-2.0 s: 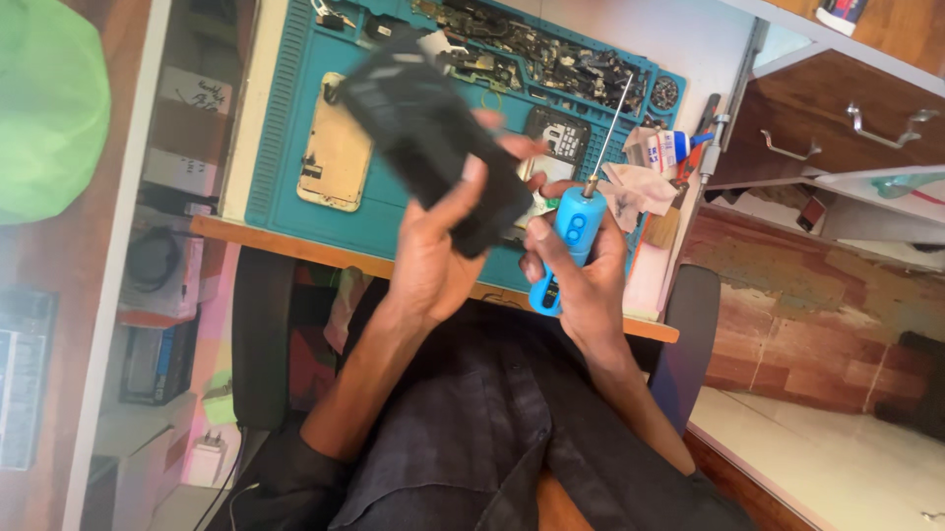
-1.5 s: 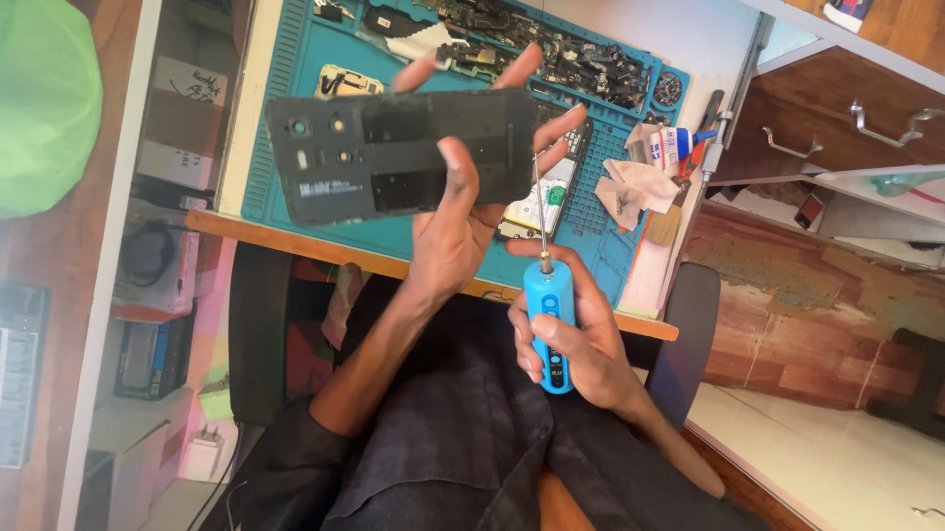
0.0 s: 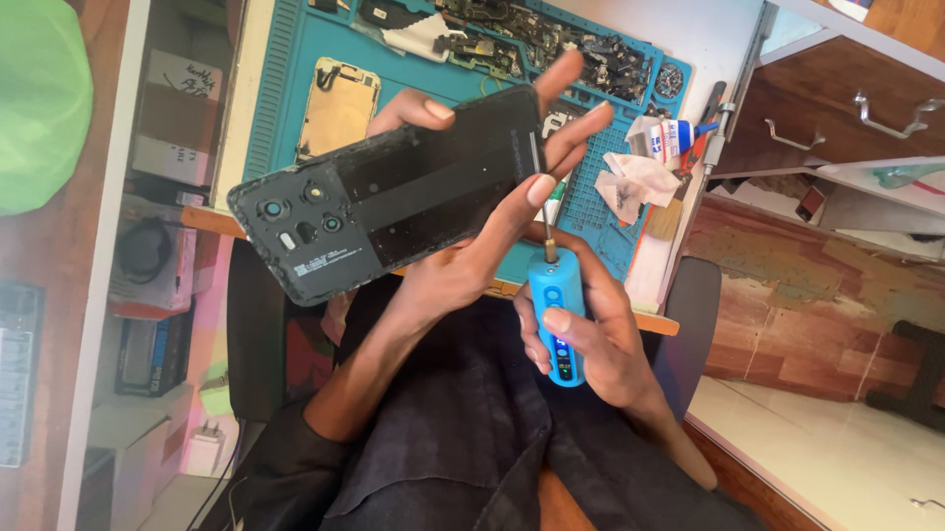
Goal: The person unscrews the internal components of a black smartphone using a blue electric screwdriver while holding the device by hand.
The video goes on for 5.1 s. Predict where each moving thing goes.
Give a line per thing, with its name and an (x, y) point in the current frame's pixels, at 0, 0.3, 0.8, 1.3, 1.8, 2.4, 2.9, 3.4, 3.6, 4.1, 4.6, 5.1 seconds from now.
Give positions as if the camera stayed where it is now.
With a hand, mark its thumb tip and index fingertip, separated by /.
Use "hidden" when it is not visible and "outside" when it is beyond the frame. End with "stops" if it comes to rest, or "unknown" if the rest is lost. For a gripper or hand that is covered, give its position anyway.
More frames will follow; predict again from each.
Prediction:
black smartphone back cover: (388, 195) (390, 193) (384, 192) (391, 206) (408, 229) (407, 218) (389, 197) (410, 207) (405, 206) (403, 205) (413, 187) (419, 163)
blue electric screwdriver: (558, 310) (554, 310) (565, 312) (554, 309) (553, 304) (556, 311) (561, 321) (567, 331) (564, 336) (567, 333) (570, 332) (577, 331)
left hand: (540, 186)/(555, 109) (540, 181)/(576, 118) (534, 180)/(551, 117) (543, 189)/(540, 103) (545, 197)/(522, 118) (541, 196)/(534, 101) (518, 171)/(506, 101) (553, 202)/(549, 91) (556, 212)/(560, 93) (546, 203)/(493, 128) (462, 154)/(521, 127) (472, 158)/(567, 157)
right hand: (552, 310)/(530, 229) (547, 308)/(525, 239) (555, 315)/(520, 252) (546, 308)/(519, 247) (540, 303)/(522, 246) (542, 312)/(528, 246) (543, 323)/(525, 261) (554, 334)/(531, 267) (554, 338)/(527, 270) (553, 333)/(531, 264) (553, 334)/(537, 261) (560, 333)/(549, 258)

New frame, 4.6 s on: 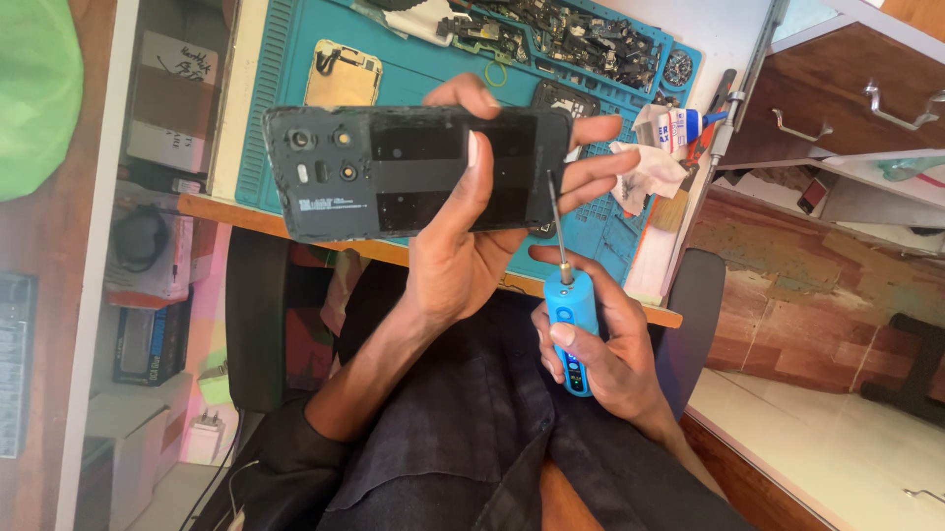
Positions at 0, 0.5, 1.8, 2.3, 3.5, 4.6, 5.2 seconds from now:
black smartphone back cover: (416, 173) (422, 149) (416, 140) (422, 151) (450, 161) (467, 170) (468, 172)
left hand: (467, 139)/(528, 112) (477, 144)/(574, 144) (481, 168)/(522, 199) (493, 188)/(527, 215) (503, 190)/(552, 198) (491, 163)/(551, 218) (497, 169)/(565, 202)

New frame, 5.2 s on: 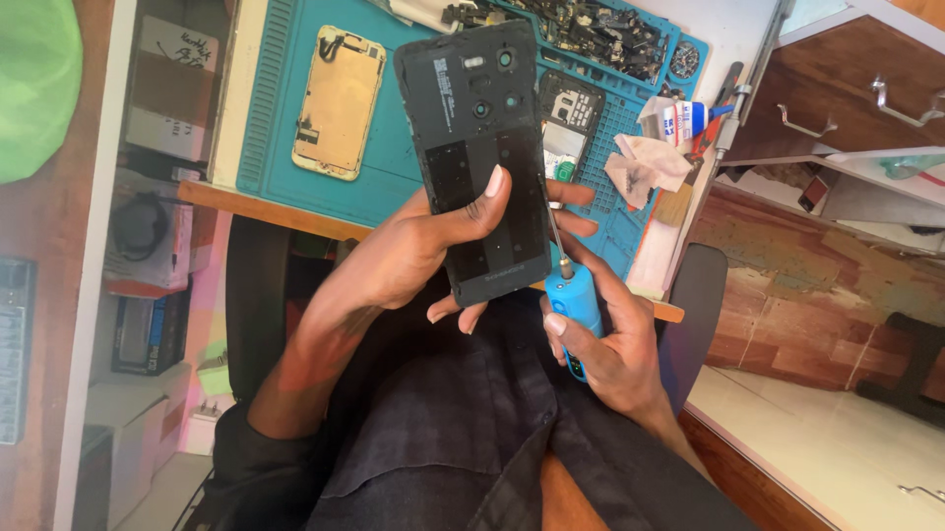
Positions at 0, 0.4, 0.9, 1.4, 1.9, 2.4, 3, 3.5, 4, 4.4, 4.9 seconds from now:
black smartphone back cover: (474, 161) (473, 161) (471, 160) (485, 160) (504, 165) (505, 171) (494, 155) (501, 162) (494, 157) (472, 143) (496, 160)
blue electric screwdriver: (576, 314) (574, 313) (577, 309) (600, 287) (582, 286) (584, 278) (575, 287) (575, 290) (576, 300) (580, 315) (582, 291)
left hand: (505, 157)/(572, 193) (509, 159)/(575, 186) (507, 176)/(583, 185) (536, 193)/(549, 130) (509, 158)/(569, 145) (507, 160)/(567, 143) (502, 147)/(561, 131) (531, 170)/(568, 144) (523, 164)/(561, 140) (474, 131)/(539, 113) (495, 149)/(562, 133)
right hand: (552, 314)/(560, 239) (550, 313)/(556, 239) (552, 312)/(562, 238) (574, 293)/(585, 219) (557, 288)/(566, 217) (559, 279)/(567, 211) (552, 285)/(555, 210) (553, 289)/(562, 215) (555, 301)/(556, 229) (557, 326)/(549, 256) (558, 294)/(560, 225)

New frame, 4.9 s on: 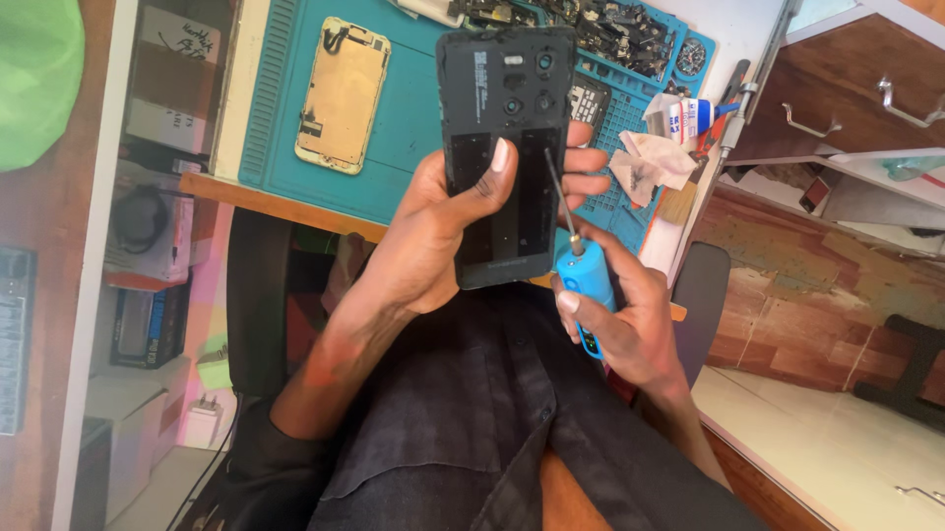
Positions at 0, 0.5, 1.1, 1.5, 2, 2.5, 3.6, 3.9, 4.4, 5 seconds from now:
black smartphone back cover: (505, 156) (519, 172) (523, 174) (526, 180) (530, 178) (511, 156) (516, 206) (517, 210) (522, 221) (516, 229)
blue electric screwdriver: (588, 291) (588, 270) (590, 263) (590, 260) (589, 253) (598, 257) (585, 263) (585, 262) (590, 264) (641, 234)
left hand: (505, 145)/(572, 130) (521, 161)/(577, 146) (528, 172)/(577, 148) (535, 177)/(576, 153) (524, 185)/(564, 180) (518, 155)/(567, 89) (534, 151)/(585, 121) (535, 155)/(589, 129) (539, 173)/(578, 145) (516, 143)/(573, 93)
right hand: (563, 293)/(566, 223) (567, 269)/(573, 202) (568, 261)/(573, 203) (568, 256)/(576, 194) (561, 248)/(582, 183) (567, 253)/(578, 184) (560, 262)/(581, 197) (560, 261)/(577, 197) (566, 257)/(579, 204) (617, 213)/(648, 149)

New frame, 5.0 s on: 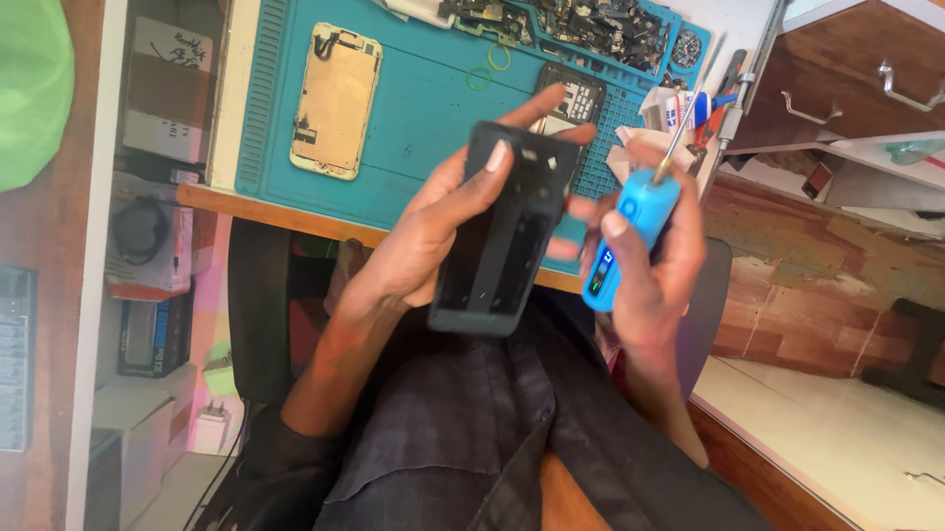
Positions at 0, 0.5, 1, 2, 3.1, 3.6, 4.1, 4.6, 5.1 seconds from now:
black smartphone back cover: (503, 230) (477, 276) (470, 228) (397, 165) (405, 163) (399, 162) (408, 162) (423, 173) (433, 175)
blue electric screwdriver: (632, 230) (609, 224) (623, 214) (553, 311) (557, 304) (556, 308) (559, 305) (562, 294) (567, 295)
left hand: (499, 144)/(558, 91) (447, 132)/(554, 139) (560, 253)/(554, 108) (463, 131)/(522, 67) (458, 127)/(532, 81) (453, 126)/(525, 76) (460, 130)/(532, 84) (473, 142)/(550, 102) (484, 148)/(557, 112)
right hand: (607, 211)/(636, 144) (577, 220)/(586, 150) (592, 193)/(619, 132) (534, 307)/(521, 246) (535, 300)/(528, 243) (532, 306)/(524, 246) (536, 301)/(530, 239) (542, 291)/(541, 221) (548, 285)/(549, 221)

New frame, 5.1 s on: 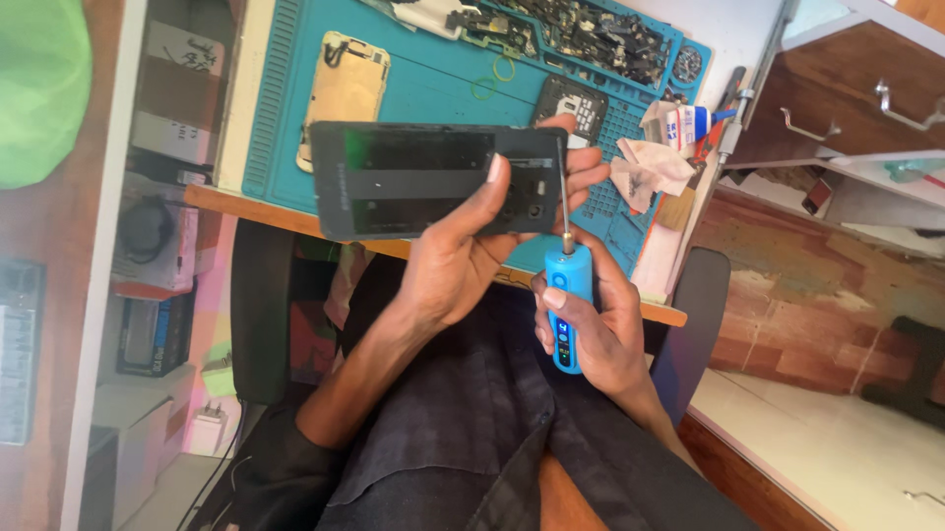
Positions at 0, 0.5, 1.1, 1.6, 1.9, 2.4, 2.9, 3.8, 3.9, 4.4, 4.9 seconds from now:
black smartphone back cover: (440, 181) (440, 194) (441, 199) (436, 151) (469, 154) (466, 147) (466, 148) (506, 188) (492, 178) (445, 118) (443, 114)
blue electric screwdriver: (569, 301) (566, 299) (572, 294) (598, 294) (555, 329) (548, 329) (552, 327) (570, 331) stops
left hand: (491, 155)/(561, 122) (496, 163)/(548, 114) (506, 165)/(547, 107) (379, 124)/(535, 163) (377, 103)/(531, 164) (374, 106)/(529, 150) (379, 102)/(540, 145) (460, 106)/(549, 138) (446, 110)/(548, 124) (349, 85)/(493, 93) (346, 89)/(501, 90)
right hand: (550, 291)/(552, 227) (547, 290)/(547, 225) (553, 284)/(548, 228) (574, 308)/(573, 225) (531, 343)/(523, 278) (525, 343)/(509, 282) (529, 341)/(517, 276) (547, 349)/(537, 289) (545, 352)/(534, 288) (538, 332)/(522, 262) (540, 328)/(530, 259)

